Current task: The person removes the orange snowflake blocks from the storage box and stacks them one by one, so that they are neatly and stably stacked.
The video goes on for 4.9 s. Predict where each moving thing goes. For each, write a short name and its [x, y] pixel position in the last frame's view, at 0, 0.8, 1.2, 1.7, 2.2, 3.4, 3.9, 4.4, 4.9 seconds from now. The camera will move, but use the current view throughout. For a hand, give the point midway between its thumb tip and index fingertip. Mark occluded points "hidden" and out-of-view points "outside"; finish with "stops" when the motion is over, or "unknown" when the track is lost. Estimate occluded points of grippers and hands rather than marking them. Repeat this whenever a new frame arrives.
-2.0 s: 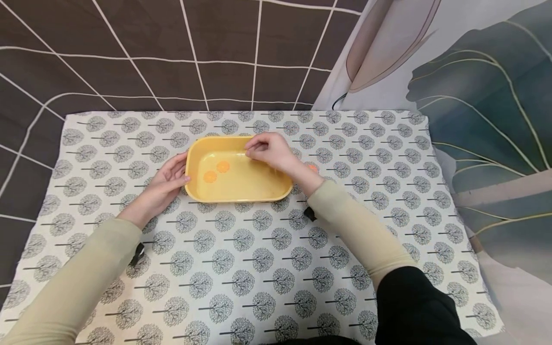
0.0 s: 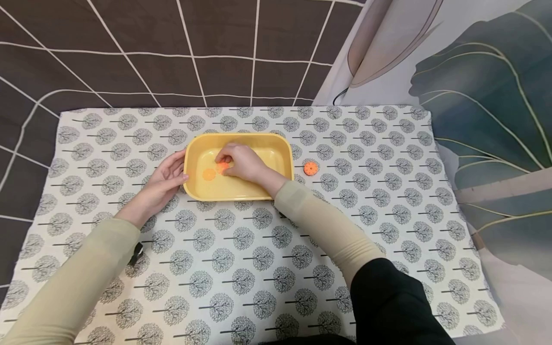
orange snowflake block: [223, 167] [234, 165] [254, 156] [294, 155] [312, 164] stops
right hand: [222, 167] [235, 162] [259, 151] [300, 151] [320, 159] [320, 164] [322, 158] [305, 143] [265, 144]

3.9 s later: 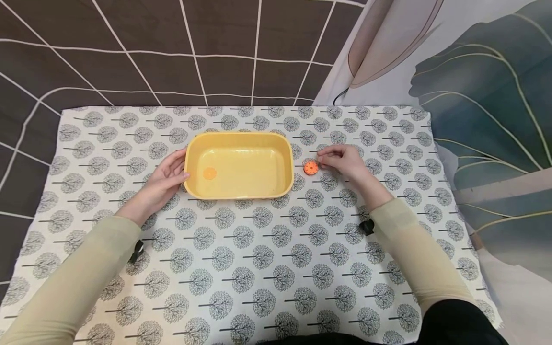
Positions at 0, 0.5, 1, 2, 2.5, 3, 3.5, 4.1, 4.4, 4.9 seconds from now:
orange snowflake block: [210, 173] [210, 173] [210, 173] [210, 173] [210, 173] [210, 172] [210, 173] [211, 173] [215, 175] [237, 157]
right hand: [323, 158] [306, 143] [265, 143] [212, 160] [209, 170] [211, 172] [212, 173] [214, 174] [218, 172] [241, 153]

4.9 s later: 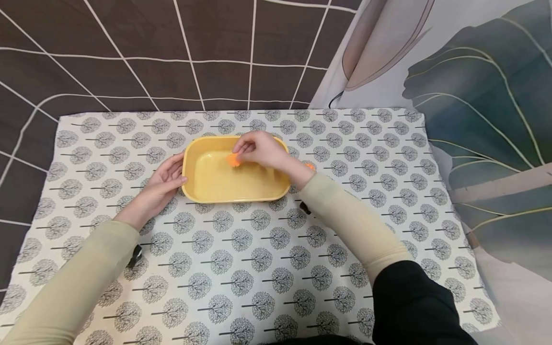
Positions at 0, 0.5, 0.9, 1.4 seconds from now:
orange snowflake block: [234, 160] [279, 149] [303, 154] [308, 165]
right hand: [238, 156] [285, 144] [310, 151] [315, 161]

